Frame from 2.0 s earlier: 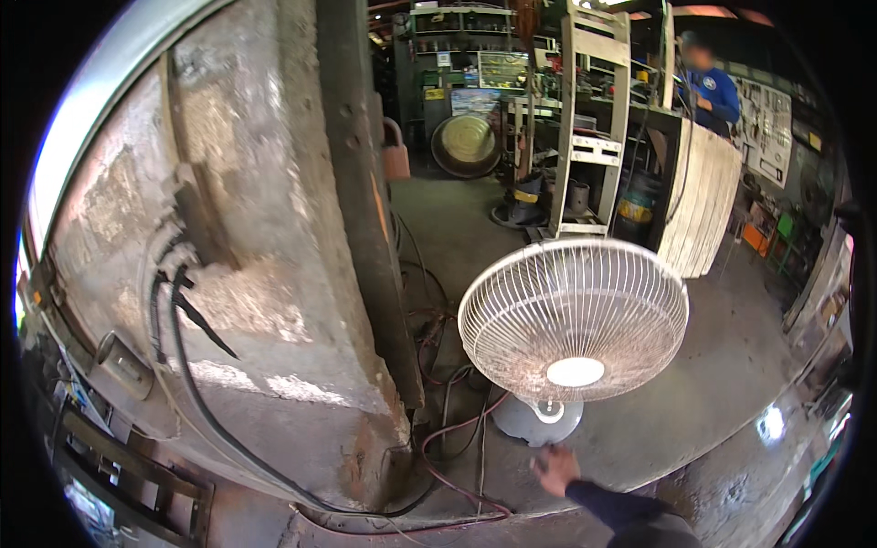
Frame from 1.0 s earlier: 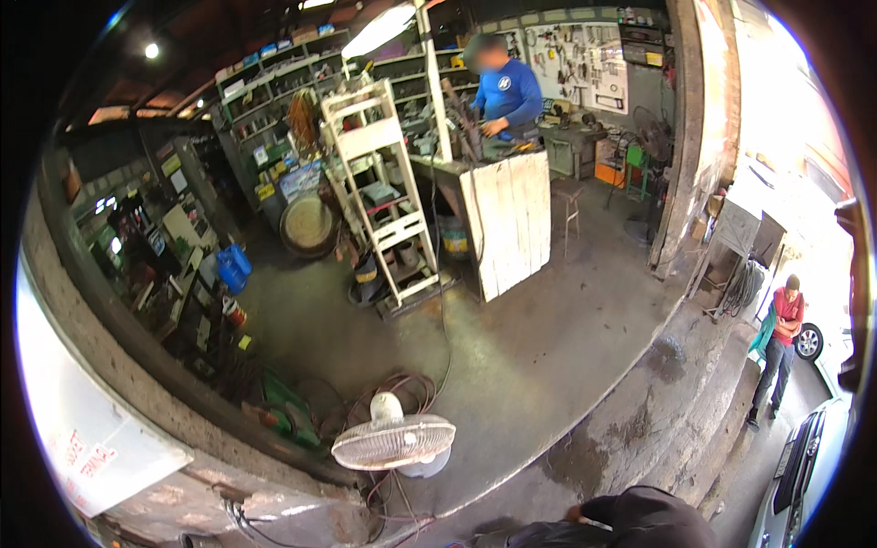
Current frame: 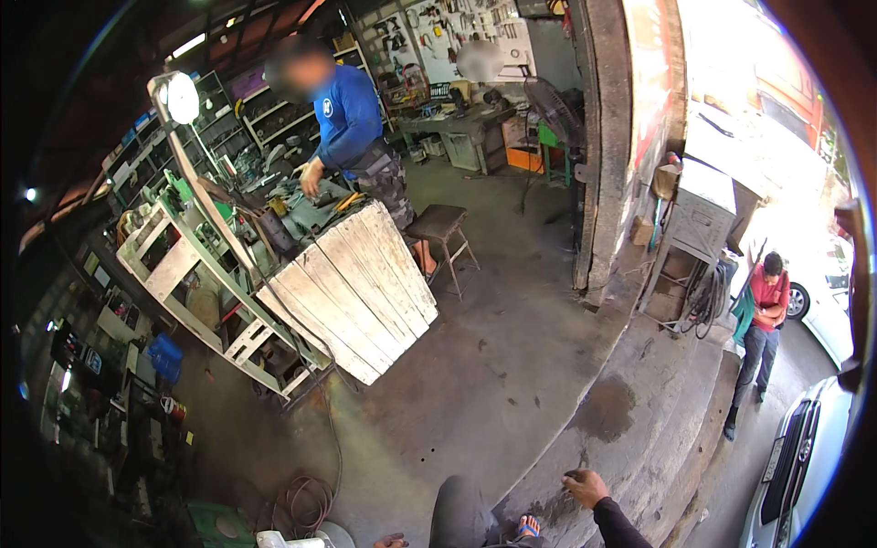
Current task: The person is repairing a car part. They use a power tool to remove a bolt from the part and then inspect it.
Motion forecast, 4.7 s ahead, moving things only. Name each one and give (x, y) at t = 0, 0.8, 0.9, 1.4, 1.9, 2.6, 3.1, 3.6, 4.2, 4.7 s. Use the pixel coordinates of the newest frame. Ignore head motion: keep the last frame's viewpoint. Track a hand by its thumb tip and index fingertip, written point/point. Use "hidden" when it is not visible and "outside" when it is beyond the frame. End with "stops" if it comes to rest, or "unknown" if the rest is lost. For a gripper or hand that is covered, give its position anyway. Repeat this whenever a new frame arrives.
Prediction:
slatted metal stool: hidden hidden hidden (370, 218) (370, 218) (370, 218) (376, 243) (375, 236) (391, 148) (481, 133)
left hand: (401, 541)/(405, 539) (462, 275)/(465, 279) (475, 281)/(477, 287) (464, 256)/(466, 259) (452, 181)/(452, 187) (394, 196)/(396, 199) (381, 240)/(384, 246) (382, 234)/(379, 242) (397, 146)/(395, 151) (478, 134)/(486, 136)
right hand: (564, 478)/(565, 478) (617, 369)/(620, 377) (611, 349)/(614, 356) (565, 213)/(566, 219) (533, 190)/(539, 197) (456, 152)/(464, 157) (427, 148)/(434, 151) (424, 142)/(429, 145) (416, 149)/(415, 151) (415, 162)/(415, 166)

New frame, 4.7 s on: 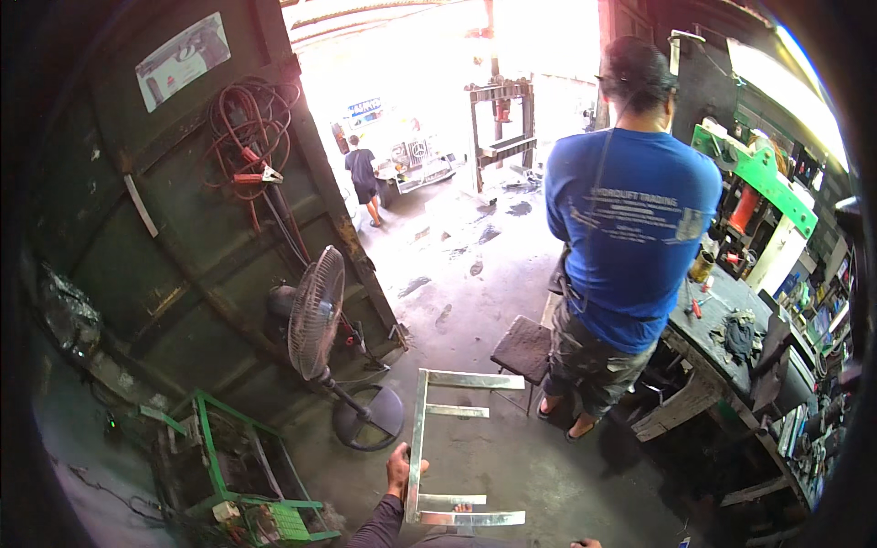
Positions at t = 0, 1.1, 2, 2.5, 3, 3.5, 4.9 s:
slatted metal stool: (422, 447) (420, 205) (448, 138) (475, 141) (514, 158) (522, 187) (523, 187)
left hand: (427, 462)/(414, 454) (418, 214)/(415, 218) (448, 144)/(445, 146) (474, 148)/(473, 148) (509, 162)/(508, 161) (519, 194)/(519, 191) (500, 147)/(496, 151)
right hand: (572, 546)/(572, 546) (579, 244)/(577, 242) (518, 197)/(523, 204) (510, 204)/(512, 207) (526, 179)/(528, 181) (528, 177)/(530, 180) (546, 154)/(548, 160)

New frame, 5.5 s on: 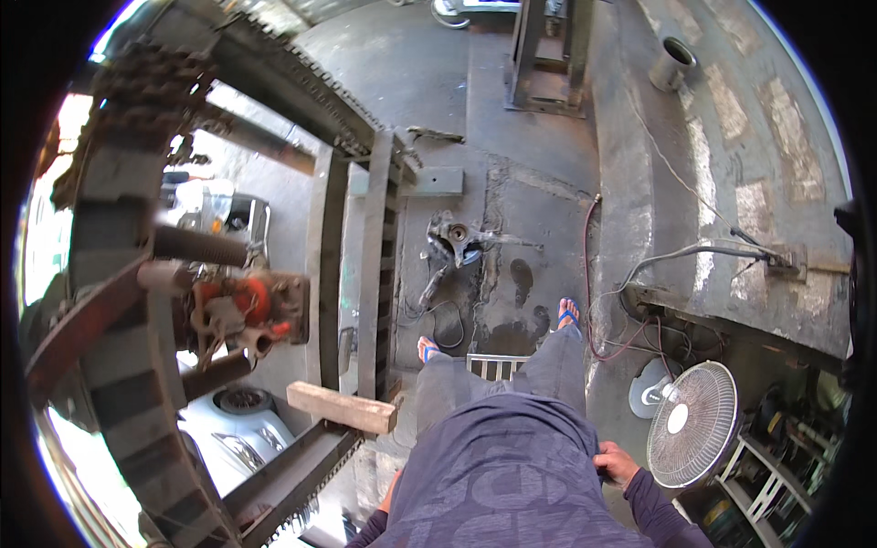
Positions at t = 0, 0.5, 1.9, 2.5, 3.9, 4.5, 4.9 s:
long silver wrench: (375, 312) (375, 312) (375, 312) hidden (363, 314) (430, 285) (502, 259)
left hand: (422, 486)/(423, 478) (421, 501)/(425, 494) (466, 294)/(465, 290) (414, 357)/(409, 346) (371, 321)/(368, 322) (419, 300)/(422, 296) (476, 255)/(473, 247)
right hand: (590, 466)/(579, 461) (595, 456)/(596, 458) (518, 320)/(518, 316) (525, 246)/(523, 234) (548, 319)/(549, 308) (510, 299)/(501, 282) (510, 266)/(513, 263)

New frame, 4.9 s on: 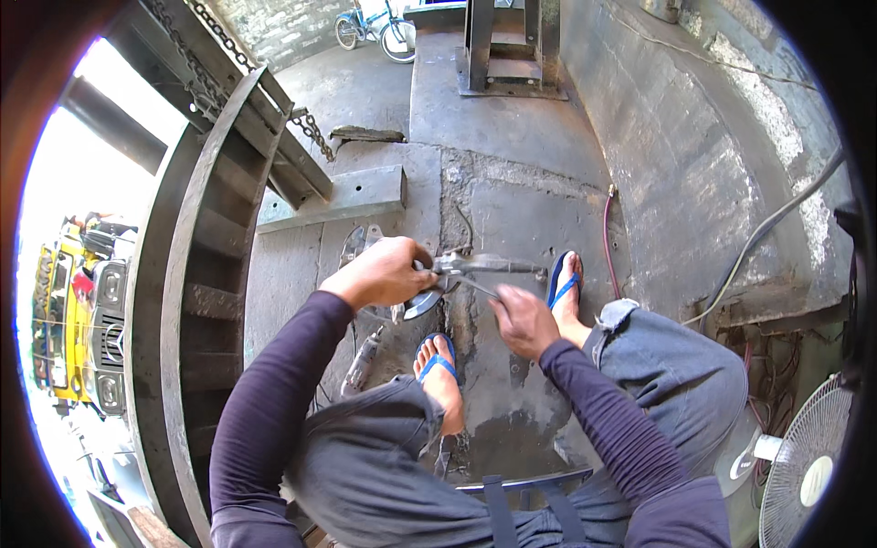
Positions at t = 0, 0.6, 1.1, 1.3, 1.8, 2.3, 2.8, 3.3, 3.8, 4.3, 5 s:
long silver wrench: (480, 288) (522, 294) (501, 276) (499, 275) (499, 275) (500, 275) (497, 275) (500, 273) (502, 272) (504, 271) (496, 273)
metal steering knuckle with hub: (418, 278) (400, 273) (408, 281) stops
left hand: (422, 284)/(416, 273) (486, 280)/(466, 257) (492, 291)/(473, 266) (491, 290)/(474, 266) (485, 267)/(475, 267) (489, 262)/(480, 266) (488, 261)/(481, 264) (488, 263)/(480, 268) (484, 262)/(481, 265) (486, 264)/(480, 269) (478, 257)/(479, 269)
right hand: (497, 306)/(501, 300) (530, 305)/(533, 296) (514, 289)/(512, 275) (509, 288)/(508, 276) (516, 287)/(506, 273) (494, 255)/(508, 257) (492, 252)/(498, 241) (478, 265)/(482, 238) (485, 263)/(489, 237) (503, 260)/(518, 261) (499, 279)/(510, 286)

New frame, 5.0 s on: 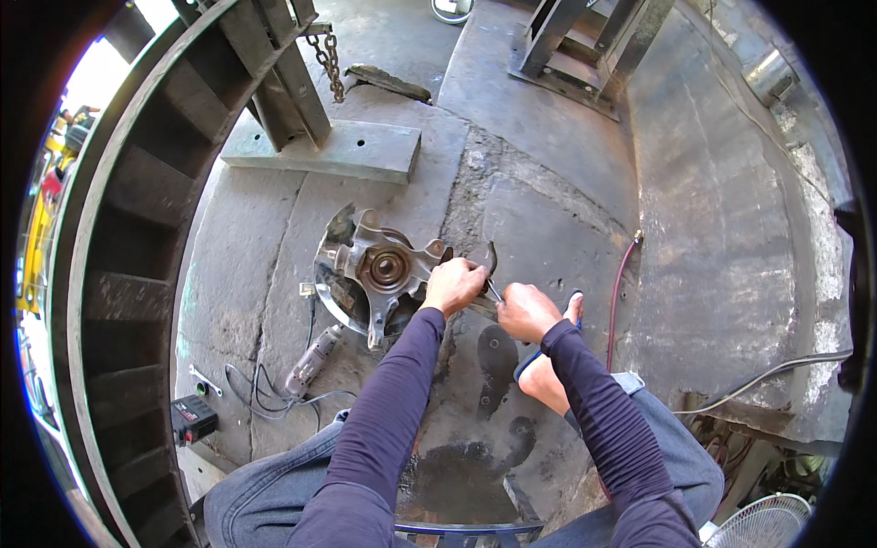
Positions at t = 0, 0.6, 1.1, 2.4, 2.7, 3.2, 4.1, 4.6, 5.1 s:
long silver wrench: (496, 293) (494, 279) (488, 286) (500, 286) (513, 271) (483, 295) stops
left hand: (483, 271)/(477, 281) (480, 272)/(476, 278) (479, 272)/(474, 270) (483, 272)/(474, 271) (480, 267)/(474, 267) (490, 272)/(477, 268) (493, 271)/(474, 261) (489, 267)/(479, 265) (488, 268)/(476, 268)
right hand: (502, 307)/(511, 317) (512, 282)/(508, 273) (505, 307)/(507, 306) (516, 294)/(512, 287) (530, 288)/(527, 278) (504, 300)/(509, 300) (499, 299)/(506, 300) (497, 300)/(503, 298) (496, 295)/(500, 294)

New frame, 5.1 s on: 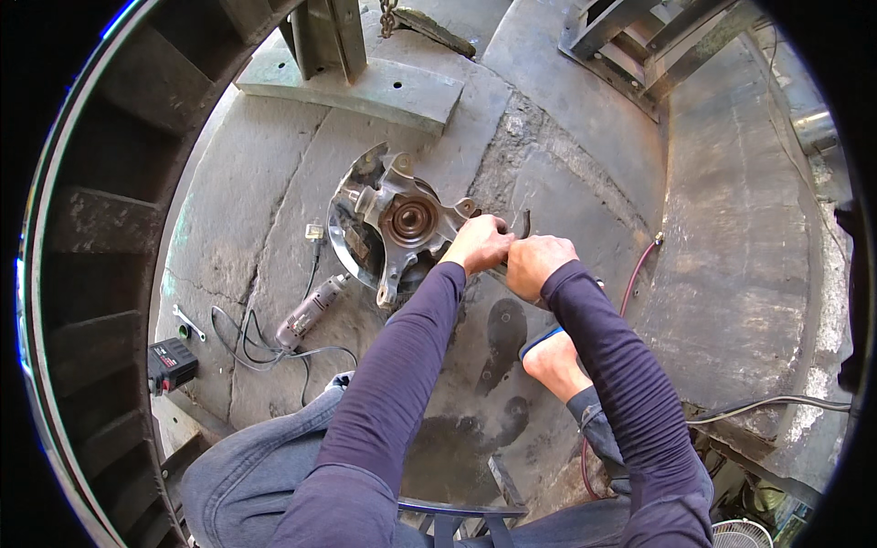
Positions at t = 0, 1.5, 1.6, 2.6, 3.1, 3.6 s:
long silver wrench: (503, 264) (530, 262) (532, 263) (516, 250) (532, 244) (536, 257)
right hand: (523, 268)/(526, 268) (544, 282)/(547, 276) (546, 276)/(545, 267) (535, 272)/(539, 273) (546, 247)/(541, 238) (561, 279)/(564, 279)

